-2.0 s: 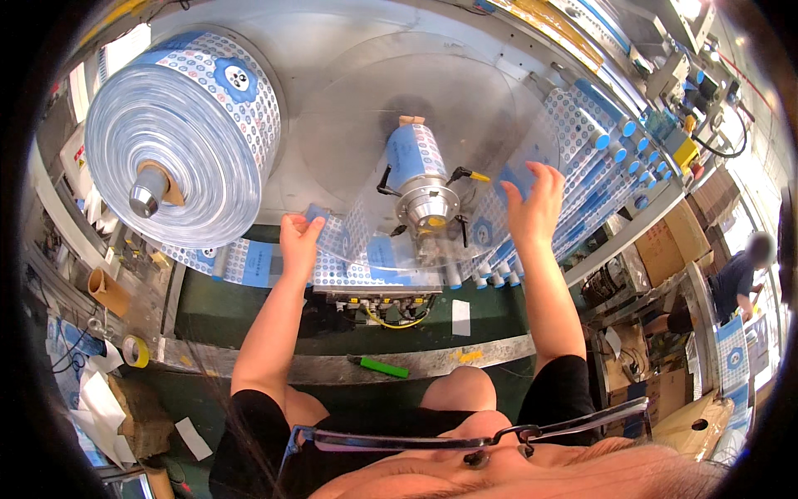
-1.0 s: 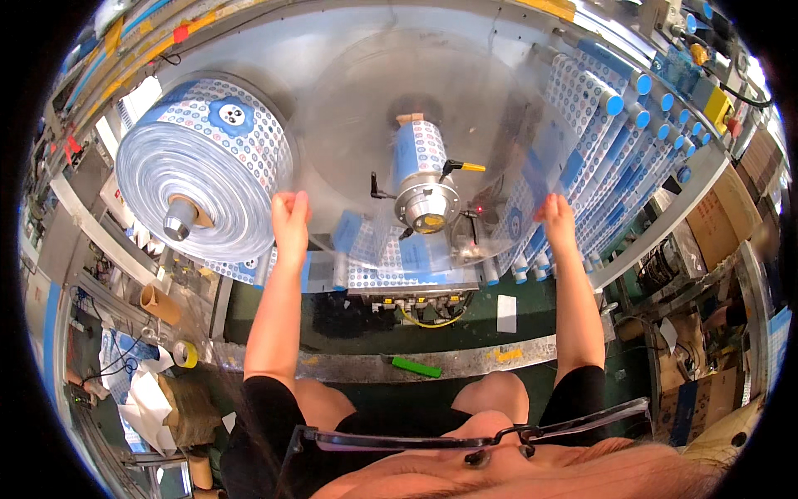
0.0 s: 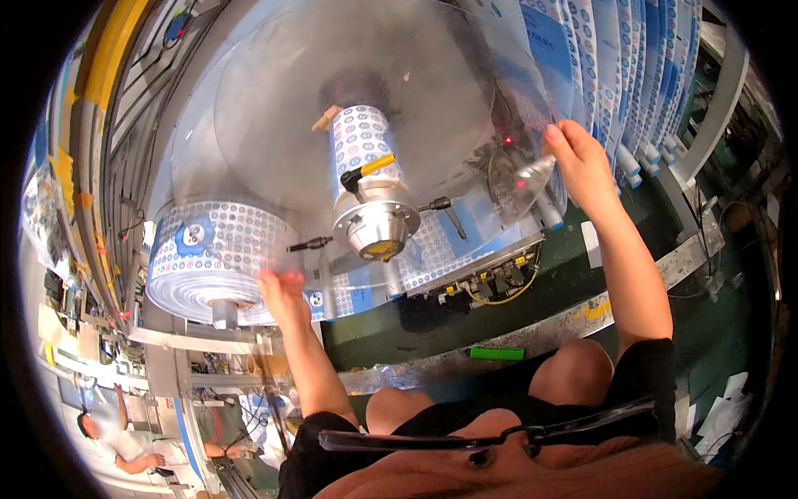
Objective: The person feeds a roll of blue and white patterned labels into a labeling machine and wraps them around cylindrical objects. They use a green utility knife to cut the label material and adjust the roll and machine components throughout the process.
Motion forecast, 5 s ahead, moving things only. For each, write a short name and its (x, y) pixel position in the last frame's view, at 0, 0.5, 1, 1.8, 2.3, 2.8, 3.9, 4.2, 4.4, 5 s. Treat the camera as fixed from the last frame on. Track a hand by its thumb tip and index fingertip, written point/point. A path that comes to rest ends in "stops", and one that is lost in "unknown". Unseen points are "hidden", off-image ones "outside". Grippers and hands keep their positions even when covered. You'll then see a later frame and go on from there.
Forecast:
clear plastic disc with metal clamp hub: (375, 215) (379, 219) (375, 205) (410, 191) (413, 191) (414, 193) (411, 193) (406, 191) stops
left hand: (263, 271)/(271, 267) (273, 270)/(280, 266) (274, 268)/(287, 266) (290, 259)/(301, 260) (295, 260)/(306, 259) (297, 258)/(307, 258) (302, 255)/(310, 257) stops
right hand: (550, 127)/(552, 141) (466, 221)/(461, 236) (394, 252)/(408, 254) (408, 239)/(425, 239) (414, 264)/(435, 261) (414, 234)/(434, 242) (421, 237)/(445, 244) (425, 235)/(446, 241) (424, 234)/(447, 242) (420, 225)/(446, 231)

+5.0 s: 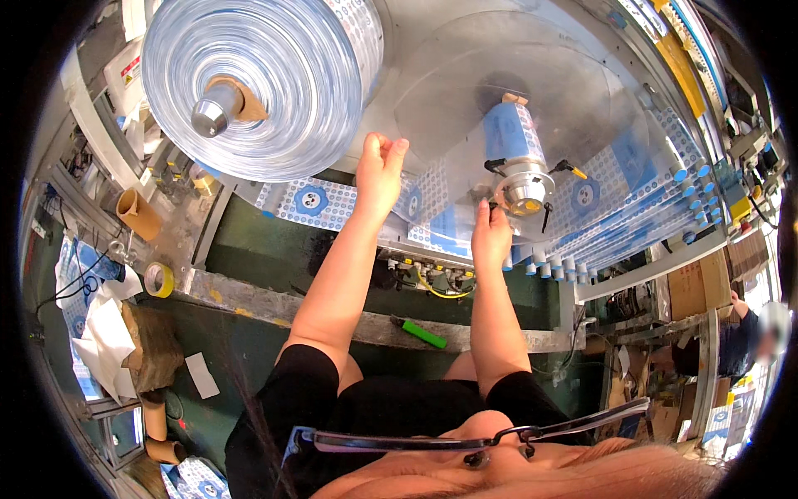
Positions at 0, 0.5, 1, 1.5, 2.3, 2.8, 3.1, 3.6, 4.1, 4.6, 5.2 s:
clear plastic disc with metal clamp hub: (524, 185) (523, 189) (524, 190) (520, 187) (512, 189) (512, 186) (507, 185) (509, 187) (499, 182) (476, 173) (466, 179)
left hand: (404, 141)/(390, 149) (404, 141)/(392, 150) (404, 141)/(391, 151) (401, 140)/(389, 148) (393, 136)/(384, 146) (391, 137)/(385, 144) (386, 136)/(381, 144) (391, 137)/(384, 145) (376, 133)/(371, 136) (375, 132)/(371, 139) (365, 124)/(367, 143)
right hand: (483, 204)/(486, 221) (483, 206)/(482, 225) (470, 212)/(484, 225) (480, 207)/(482, 221) (481, 215)/(472, 221) (482, 219)/(487, 226) (483, 217)/(485, 216) (443, 224)/(455, 238) (596, 218)/(607, 219) (591, 205)/(580, 213) (584, 217)/(569, 224)

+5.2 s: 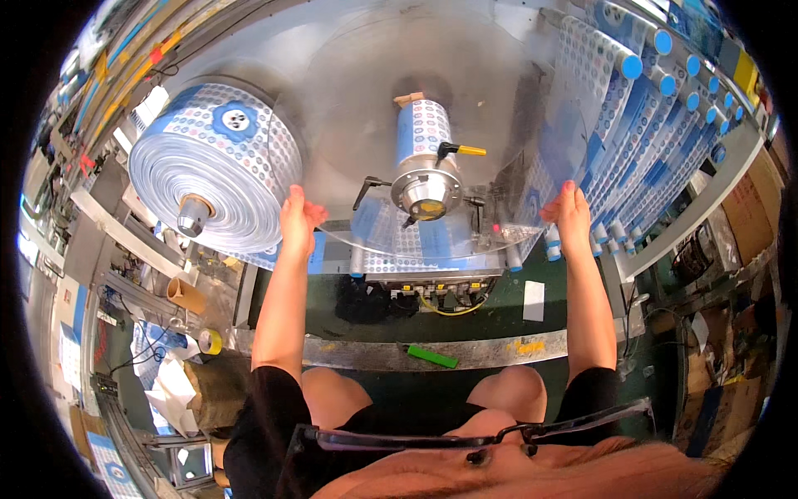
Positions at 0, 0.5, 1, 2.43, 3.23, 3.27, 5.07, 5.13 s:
clear plastic disc with metal clamp hub: (425, 191) (416, 197) (418, 190) (461, 180) (466, 177) (467, 177) (380, 274) (355, 277)
left hand: (292, 187)/(306, 198) (282, 186)/(297, 198) (278, 171)/(289, 180) (318, 186)/(279, 164) (338, 224)/(350, 226) (339, 223)/(351, 226) (223, 274)/(231, 282) (209, 279)/(217, 287)
right hand: (566, 182)/(555, 198) (556, 193)/(550, 203) (550, 184)/(557, 180) (512, 250)/(508, 253) (573, 70)/(568, 95) (574, 70)/(570, 98) (504, 265)/(521, 253) (475, 268)/(493, 251)

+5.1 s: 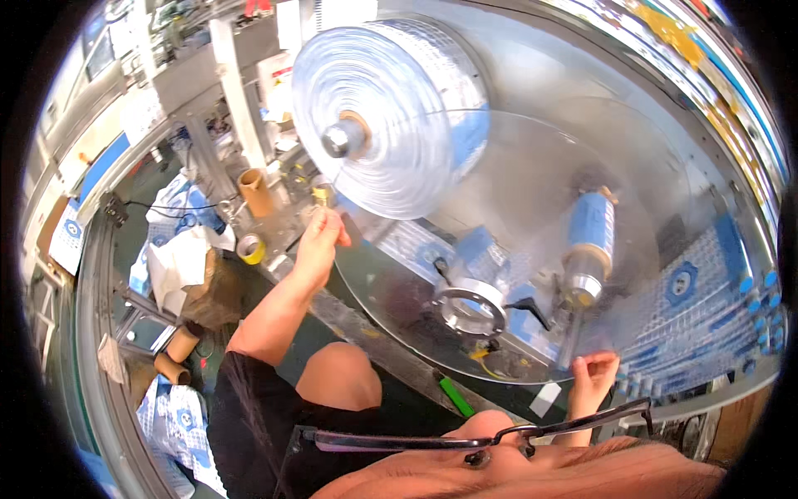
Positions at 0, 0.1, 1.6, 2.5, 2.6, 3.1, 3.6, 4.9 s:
clear plastic disc with metal clamp hub: (471, 306) (448, 295) (362, 150) (369, 141) (370, 142) (357, 135) (355, 137) (376, 143)
left hand: (337, 215)/(341, 228) (314, 208)/(317, 221) (316, 116)/(316, 96) (327, 109)/(326, 88) (330, 103)/(333, 82) (330, 104)/(333, 82) (330, 109)/(331, 87) (343, 153)/(323, 132)
right hand: (579, 359)/(595, 356) (562, 350)/(581, 345) (409, 159)/(410, 132) (401, 148)/(381, 156) (388, 156)/(378, 167) (349, 126)/(364, 122) (350, 102)/(351, 89) (363, 177)/(361, 191)

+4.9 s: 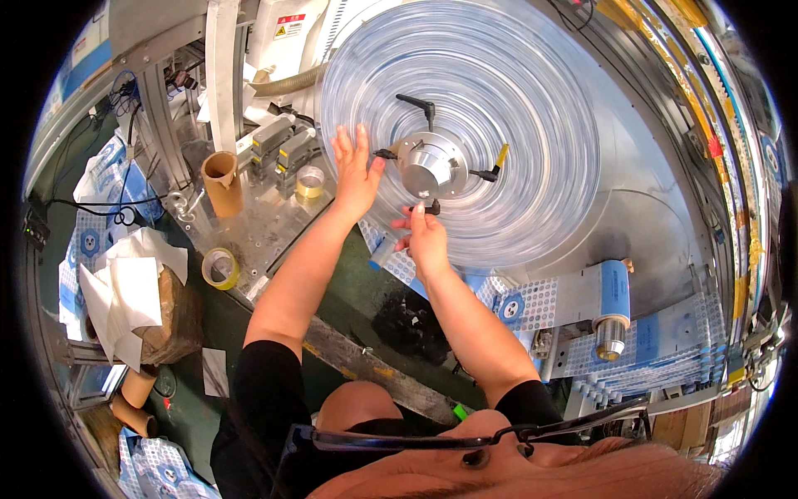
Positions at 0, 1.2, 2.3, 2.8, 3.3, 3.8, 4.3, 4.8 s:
nearly empty label roll on cardboard core: (611, 291) (611, 291) (611, 291) (611, 291) (611, 291) (598, 280) (585, 368) (377, 304)
left hand: (381, 162)/(360, 128) (393, 179)/(364, 156) (402, 187)/(371, 167) (410, 198)/(375, 185) (404, 253)/(403, 235) (487, 306)/(488, 299) (571, 420)/(596, 364) (377, 324)/(380, 295)
right hand: (414, 207)/(401, 219) (491, 162)/(502, 162) (474, 125)/(497, 126) (458, 95)/(474, 84) (480, 375)/(493, 365) (627, 286)/(605, 295) (607, 381)/(580, 364) (507, 341)/(518, 330)

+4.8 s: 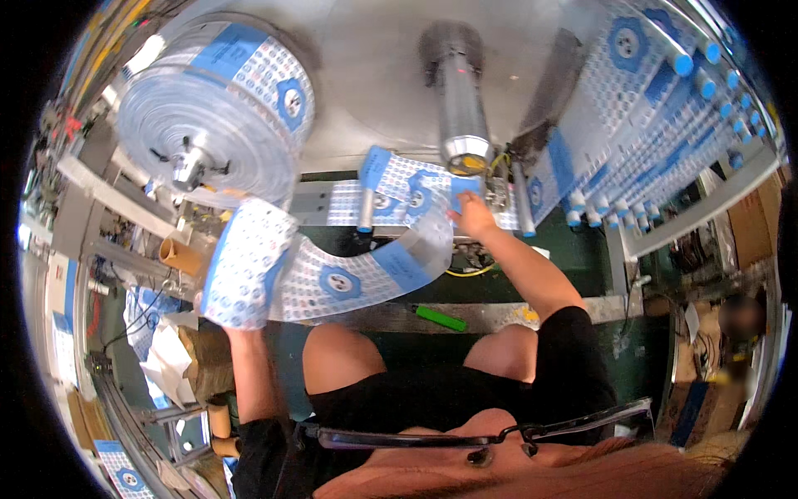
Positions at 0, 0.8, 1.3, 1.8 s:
nearly empty label roll on cardboard core: (248, 263) (272, 320) (228, 358) (246, 382)
left hand: (223, 279)/(226, 258) (248, 310)/(244, 293) (215, 346)/(224, 337) (238, 391)/(238, 387)
right hand: (448, 214)/(459, 195) (341, 271)/(328, 254) (280, 273)/(269, 258) (292, 287)/(285, 282)

